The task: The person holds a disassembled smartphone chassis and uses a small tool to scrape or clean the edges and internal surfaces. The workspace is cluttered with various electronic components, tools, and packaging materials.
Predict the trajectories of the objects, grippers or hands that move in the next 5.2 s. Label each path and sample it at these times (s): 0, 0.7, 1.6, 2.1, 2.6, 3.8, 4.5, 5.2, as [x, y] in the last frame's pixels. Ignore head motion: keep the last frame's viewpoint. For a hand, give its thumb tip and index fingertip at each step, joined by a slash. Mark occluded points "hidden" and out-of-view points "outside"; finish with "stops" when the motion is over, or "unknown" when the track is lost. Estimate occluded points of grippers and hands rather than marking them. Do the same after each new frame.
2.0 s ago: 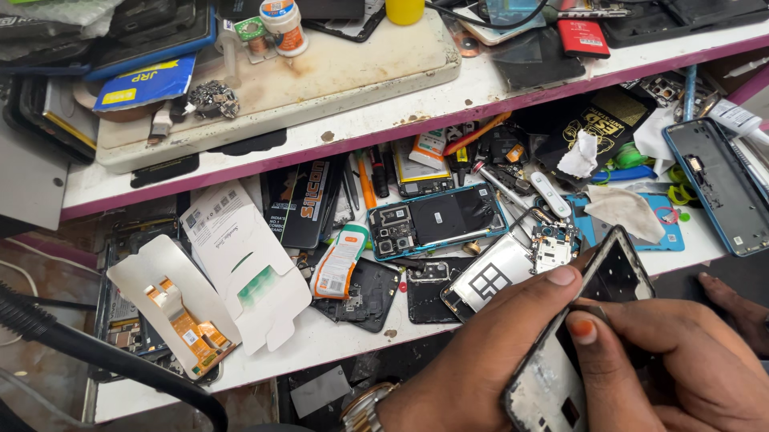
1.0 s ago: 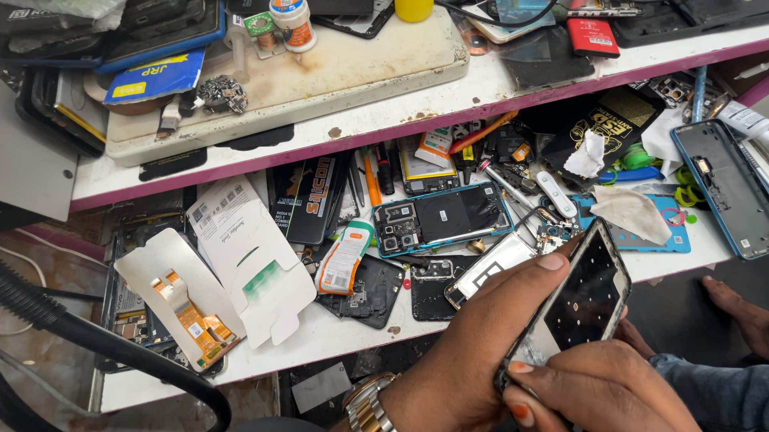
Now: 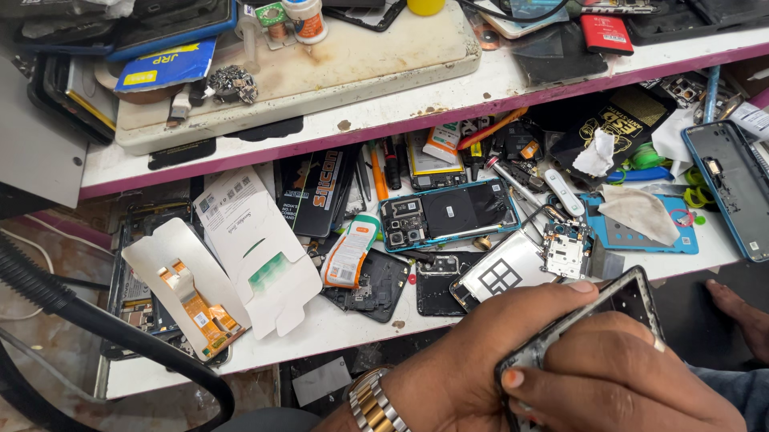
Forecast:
smartphone chassis frame: [577, 336] [577, 341] [580, 341] [579, 343] [574, 343] [534, 324] [516, 283] [513, 276]
left hand: [572, 296]/[595, 331] [579, 297]/[585, 338] [591, 298]/[589, 345] [592, 292]/[585, 337] [586, 297]/[584, 340] [508, 379]/[530, 296] [490, 226]/[532, 250] [497, 222]/[545, 216]
right hand: [545, 409]/[539, 377] outside/[536, 384] [557, 405]/[541, 366] [587, 411]/[550, 377] [538, 400]/[533, 372] [477, 366]/[489, 353] [551, 350]/[546, 339] [503, 391]/[517, 381]

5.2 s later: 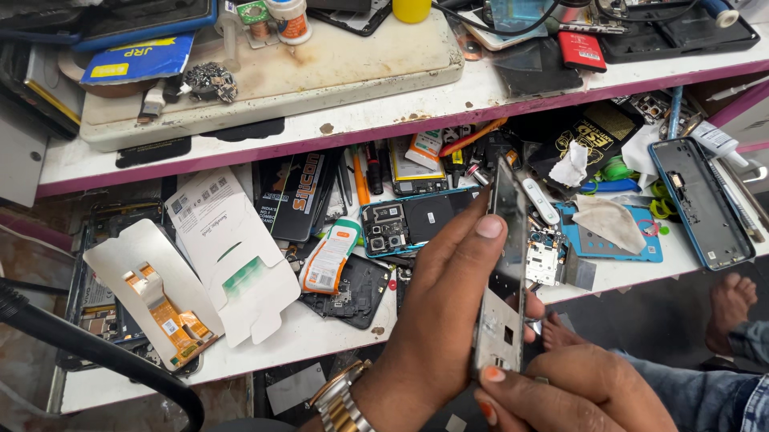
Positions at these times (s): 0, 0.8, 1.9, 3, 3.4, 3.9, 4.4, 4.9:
smartphone chassis frame: [502, 274] [574, 284] [590, 348] [572, 370] [588, 365] [607, 359] [619, 374] [600, 355]
small metal scraper blade: [538, 380] [764, 315] hidden [612, 316] [610, 314] [615, 316] [626, 314] [610, 311]
left hand: [488, 218]/[534, 214] [587, 366]/[578, 182] [540, 241]/[573, 234] [559, 307]/[571, 271] [591, 337]/[592, 281] [645, 359]/[614, 289] [694, 362]/[621, 287] [615, 341]/[607, 299]
right hand: [489, 391]/[505, 380] outside/[724, 307] [690, 310]/[655, 305] [602, 333]/[608, 307] [602, 339]/[607, 313] [607, 340]/[607, 320] [616, 337]/[616, 316] [605, 329]/[611, 310]

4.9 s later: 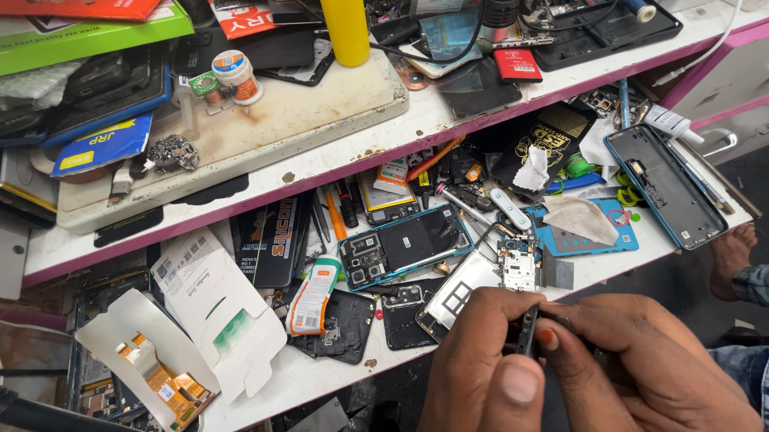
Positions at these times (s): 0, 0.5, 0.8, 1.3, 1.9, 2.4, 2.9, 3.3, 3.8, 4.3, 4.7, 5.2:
smartphone chassis frame: [525, 366] [534, 381] [534, 395] [533, 387] [542, 389] [532, 391] [528, 389] [535, 392] [537, 388] stops
small metal scraper blade: [553, 317] [546, 330] [586, 306] [565, 316] [567, 325] [554, 329] [542, 334] [548, 335] [590, 340] [546, 354] [524, 381] [524, 385]
left hand: [514, 356]/[541, 307] [496, 332]/[534, 313] [460, 321]/[530, 296] [485, 341]/[542, 309] [511, 356]/[551, 314] [500, 331]/[545, 314] [502, 324]/[536, 311] [513, 321]/[542, 309] [432, 279]/[525, 291] [461, 287]/[544, 298] [482, 295]/[561, 308] [484, 296]/[567, 314]
right hand: [550, 335]/[553, 315] [539, 338]/[550, 322] [568, 330]/[575, 298] [570, 346]/[574, 327] [561, 338]/[568, 327] [542, 339]/[553, 330] [541, 355]/[545, 336] [541, 346]/[550, 338] [591, 334]/[601, 312] [539, 378]/[569, 330] [515, 392]/[532, 362] [516, 395]/[532, 364]

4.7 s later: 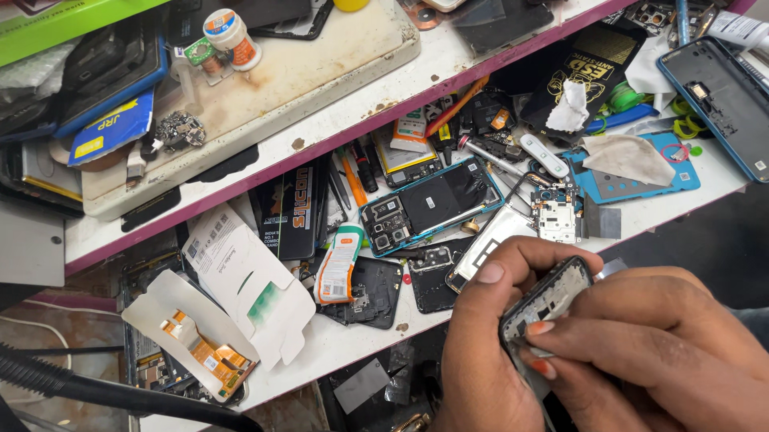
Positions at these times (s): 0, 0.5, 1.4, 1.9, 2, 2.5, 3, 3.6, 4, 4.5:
smartphone chassis frame: [555, 348] [556, 352] [556, 350] [556, 347] [558, 343] [552, 340] [542, 342] [543, 339] [543, 339] [538, 342]
small metal scraper blade: [538, 349] [538, 354] [538, 355] [541, 358] [543, 354] [546, 356] [539, 374] [535, 388] [534, 380] [541, 352]
left hand: [489, 259]/[584, 268] [491, 259]/[590, 274] [491, 259]/[584, 278] [495, 268]/[587, 283] [496, 273]/[589, 280] [492, 296]/[581, 277] [479, 293]/[569, 281] [478, 296]/[565, 285] [476, 301]/[562, 284] [469, 301]/[554, 280]
right hand: [529, 361]/[546, 329] [530, 364]/[546, 331] [530, 367]/[545, 337] [534, 360]/[549, 340] [538, 360]/[553, 340] [541, 358]/[559, 342] [529, 383]/[550, 353] [537, 396]/[543, 366] [560, 393]/[552, 366] [534, 365]/[549, 344]

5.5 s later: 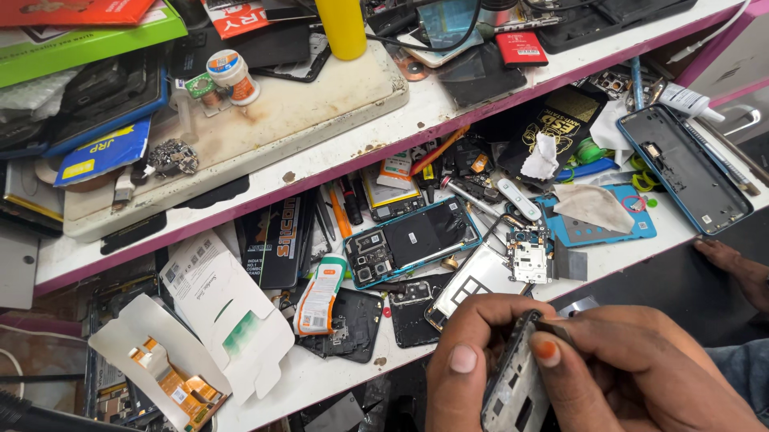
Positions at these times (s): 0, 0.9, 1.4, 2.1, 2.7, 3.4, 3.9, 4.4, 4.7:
small metal scraper blade: [553, 329] [549, 343] [548, 344] [551, 345] [548, 360] [544, 360] [543, 363] [547, 374] [525, 404]
left hand: [455, 338]/[537, 321] [467, 335]/[540, 320] [468, 335]/[538, 321] [470, 336]/[543, 321] [474, 336]/[548, 317] [473, 338]/[546, 319] [472, 338]/[546, 319] [465, 329]/[544, 314] [460, 330]/[542, 317]
right hand: [550, 344]/[565, 325] [536, 353]/[549, 337] [533, 352]/[550, 336] [543, 360]/[553, 342] [537, 363]/[554, 347] [539, 371]/[557, 347] [536, 367]/[555, 351] [530, 378]/[551, 361] [507, 407]/[525, 377]

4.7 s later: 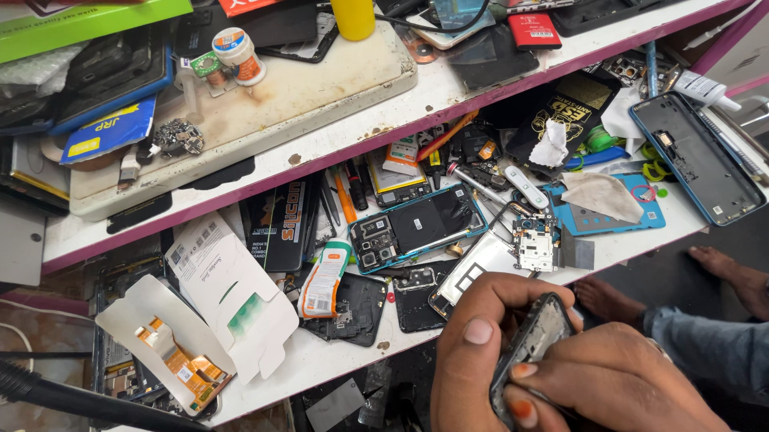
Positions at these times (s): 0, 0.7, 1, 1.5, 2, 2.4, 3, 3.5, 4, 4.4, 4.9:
smartphone chassis frame: [532, 370] [537, 368] [541, 368] [534, 376] [538, 388] [534, 380] [531, 385] [529, 384] [525, 387] [536, 387] [537, 387]
small metal scraper blade: [533, 392] [530, 400] [537, 381] [555, 352] [573, 324] [552, 281] [513, 305] [510, 305] [508, 306] [533, 302] [530, 312]
left hand: [471, 316]/[554, 306] [478, 317]/[557, 307] [477, 315]/[556, 302] [482, 322]/[556, 309] [489, 337]/[555, 311] [469, 283]/[537, 286] [485, 285]/[534, 294] [501, 308]/[516, 291] [491, 303]/[517, 301] [489, 286]/[543, 301] [495, 287]/[541, 294]
right hand: [515, 395]/[535, 366] [515, 403]/[535, 377] [526, 396]/[542, 365] [540, 369]/[558, 353] [569, 336]/[580, 324] [572, 294]/[565, 265] [542, 325]/[532, 292] [533, 327]/[541, 302] [534, 322]/[546, 302] [562, 319]/[565, 299] [546, 331]/[555, 296]

